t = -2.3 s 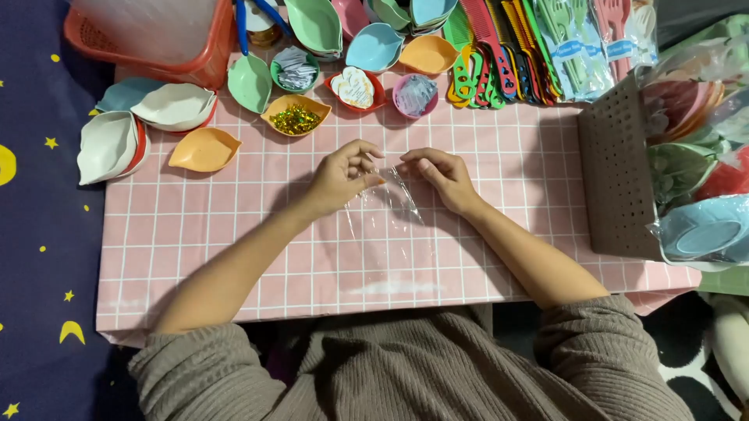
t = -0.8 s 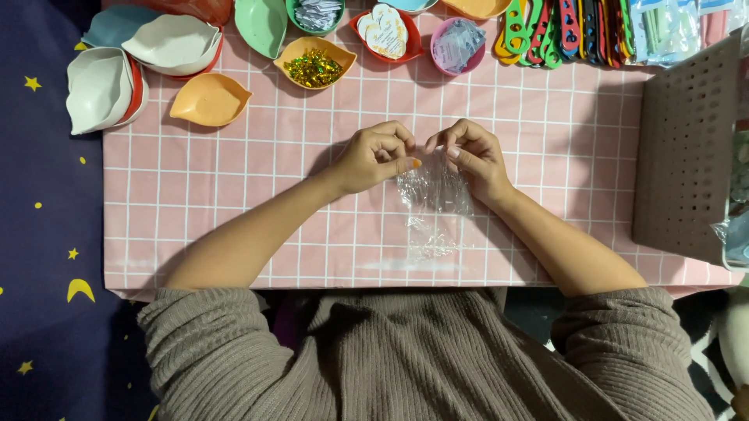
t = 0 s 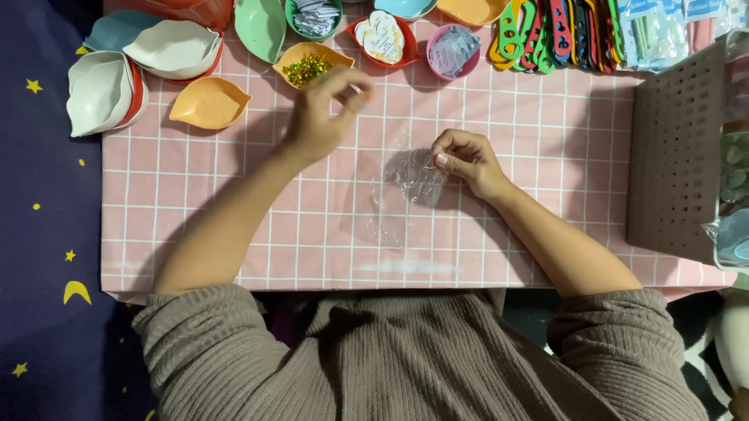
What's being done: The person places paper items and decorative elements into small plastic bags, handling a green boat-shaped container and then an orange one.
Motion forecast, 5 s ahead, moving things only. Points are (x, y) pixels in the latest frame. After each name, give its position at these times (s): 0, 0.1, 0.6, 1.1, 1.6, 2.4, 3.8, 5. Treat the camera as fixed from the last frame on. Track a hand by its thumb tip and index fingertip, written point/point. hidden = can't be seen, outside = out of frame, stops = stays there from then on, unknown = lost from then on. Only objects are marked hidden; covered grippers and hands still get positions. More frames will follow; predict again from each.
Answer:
clear plastic bag: (400, 193) (401, 193) (401, 193) (401, 196) (424, 211) (423, 213) (446, 201) (409, 206)
green leaf-shaped dish: (260, 27) (260, 27) (261, 20) (287, 22) (392, 123) (390, 133) (413, 131) (415, 151)
left hand: (368, 94)/(371, 91) (313, 54)/(324, 49) (245, 54)/(267, 52) (285, 62)/(309, 67) (393, 166)/(388, 157) (368, 141)/(373, 96) (409, 160)/(399, 92) (402, 170)/(400, 109)
right hand: (436, 157)/(437, 159) (436, 157)/(437, 160) (434, 159)/(434, 162) (432, 161)/(433, 163) (433, 168)/(430, 176) (428, 170)/(429, 179) (437, 135)/(428, 132) (426, 156)/(428, 107)

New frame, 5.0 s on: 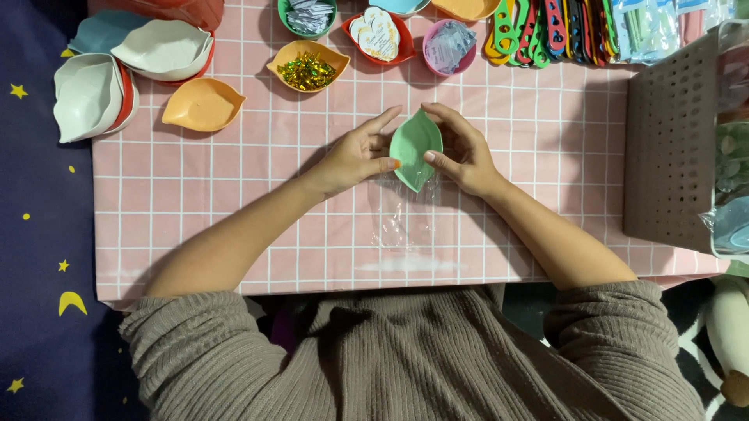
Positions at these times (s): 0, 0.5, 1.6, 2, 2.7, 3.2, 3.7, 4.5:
clear plastic bag: (410, 205) (395, 167) (392, 165) (392, 162) (393, 158) (392, 158) (388, 157) (385, 160)
green leaf-shaped dish: (415, 150) (392, 109) (392, 105) (390, 102) (388, 105) (386, 105) (385, 110) (383, 149)
heart-shaped paper tag: hidden hidden (390, 30) (414, 6) (383, 85) (382, 99) (385, 109) (381, 149)
left hand: (402, 168)/(398, 108) (377, 126)/(371, 83) (376, 121)/(370, 77) (374, 119)/(366, 75) (373, 118)/(365, 74) (372, 116)/(364, 73) (371, 116)/(365, 73) (372, 111)/(367, 106)
right hand: (426, 154)/(427, 105) (426, 80)/(422, 78) (417, 30)/(391, 21) (421, 9)/outside (390, 76)/(375, 71) (383, 82)/(371, 79) (381, 73)/(366, 70) (378, 123)/(375, 108)

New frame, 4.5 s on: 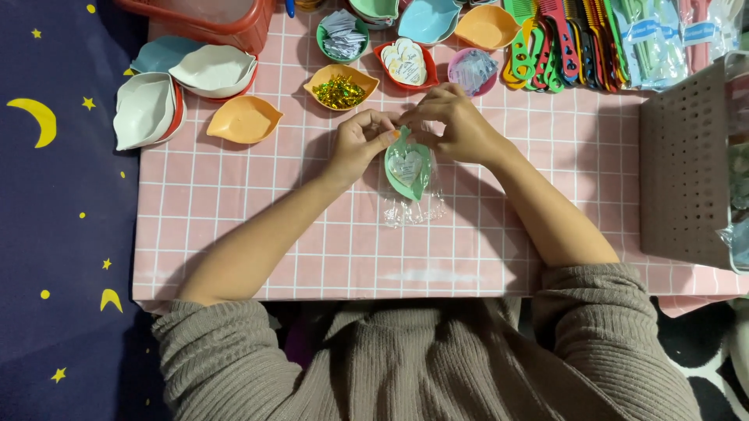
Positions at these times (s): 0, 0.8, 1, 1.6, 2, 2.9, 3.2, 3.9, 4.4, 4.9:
clear plastic bag: (411, 175) (402, 148) (403, 144) (407, 140) (396, 126) (387, 120) (389, 123) (410, 130) (427, 116) (398, 154)
green leaf-shaped dish: (408, 165) (407, 156) (408, 151) (409, 148) (400, 129) (390, 119) (394, 124) (412, 138) (427, 119) (398, 160)
heart-shaped paper tag: (407, 165) (406, 157) (406, 152) (407, 150) (397, 132) (390, 125) (395, 130) (410, 141) (421, 124) (396, 163)
left hand: (400, 130)/(394, 125) (391, 125)/(391, 104) (398, 134)/(402, 113) (397, 132)/(396, 106) (380, 118)/(373, 93) (371, 108)/(365, 85) (371, 109)/(368, 86) (396, 126)/(391, 93) (401, 141)/(397, 108) (399, 128)/(404, 115)
right hand: (405, 140)/(404, 127) (418, 99)/(423, 101) (419, 96)/(423, 99) (426, 93)/(436, 89) (451, 83)/(455, 79) (418, 151)/(422, 158) (422, 143)/(421, 154) (426, 145)/(426, 104) (440, 131)/(450, 95) (422, 150)/(410, 126)

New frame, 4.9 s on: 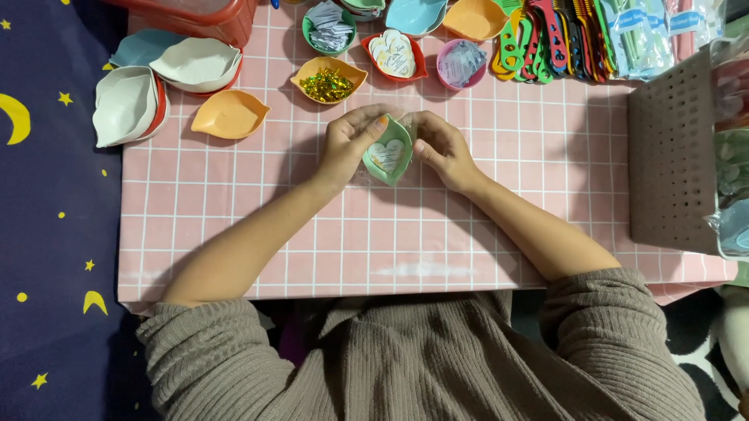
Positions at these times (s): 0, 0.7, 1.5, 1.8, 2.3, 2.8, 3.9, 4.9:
clear plastic bag: (387, 145) (401, 161) (400, 165) (407, 167) (401, 169) (404, 172) (411, 170) (428, 146)
green leaf-shaped dish: (387, 151) (401, 166) (400, 170) (408, 169) (401, 172) (406, 174) hidden hidden
heart-shaped paper tag: (386, 154) (400, 168) (398, 175) (408, 177) (400, 178) hidden hidden hidden
left hand: (388, 118)/(393, 106) (407, 131)/(405, 124) (404, 131)/(410, 127) (409, 135)/(410, 124) (405, 132)/(411, 128) (402, 134)/(403, 133) (405, 130)/(405, 124) (355, 90)/(351, 78)
right hand: (411, 140)/(400, 117) (424, 125)/(410, 136) (416, 129)/(406, 133) (420, 127)/(410, 131) (412, 133)/(403, 130) (407, 139)/(409, 145) (408, 141)/(410, 150) (423, 126)/(421, 137)

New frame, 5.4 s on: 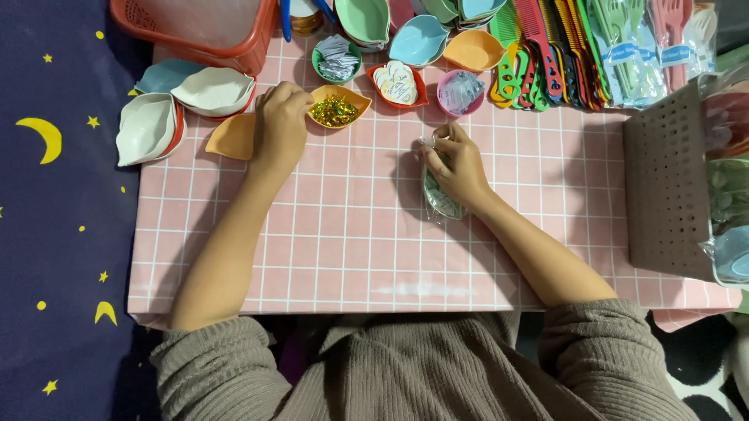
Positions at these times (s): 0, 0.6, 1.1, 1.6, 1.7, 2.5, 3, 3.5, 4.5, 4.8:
left hand: (309, 105)/(311, 105) (326, 91)/(328, 103) (316, 96)/(324, 97) (328, 98)/(340, 93) (319, 95)/(335, 94) (314, 101)/(334, 99) (322, 87)/(325, 96) (317, 86)/(323, 93) (422, 138)/(417, 146) (426, 147)/(427, 141)
right hand: (425, 148)/(433, 163) (421, 149)/(417, 151) (422, 150)/(419, 156) (422, 151)/(417, 153) stops

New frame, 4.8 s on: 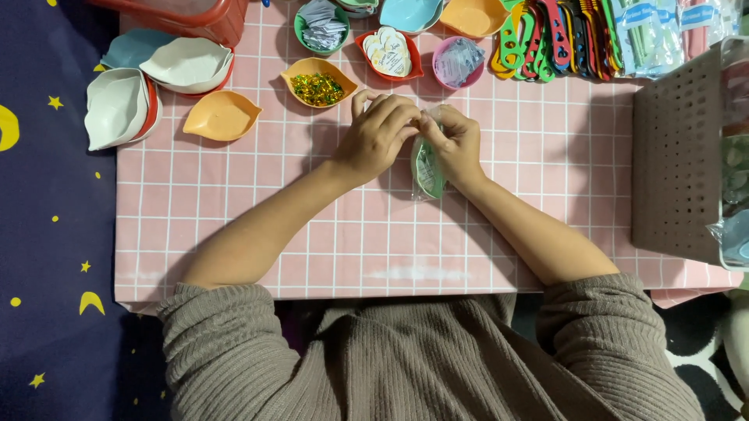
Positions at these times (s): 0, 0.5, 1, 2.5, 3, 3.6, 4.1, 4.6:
left hand: (419, 124)/(420, 118) (415, 118)/(411, 118) (417, 125)/(411, 124) (409, 113)/(405, 120) (409, 114)/(406, 120) (409, 114)/(408, 118) (406, 120)/(408, 121) (413, 123)/(420, 120)
right hand: (419, 117)/(416, 127) (417, 119)/(413, 128) (416, 118)/(412, 129) (421, 117)/(417, 131) (422, 116)/(418, 128) (425, 118)/(417, 126) (424, 130)/(407, 101) (421, 124)/(412, 95)

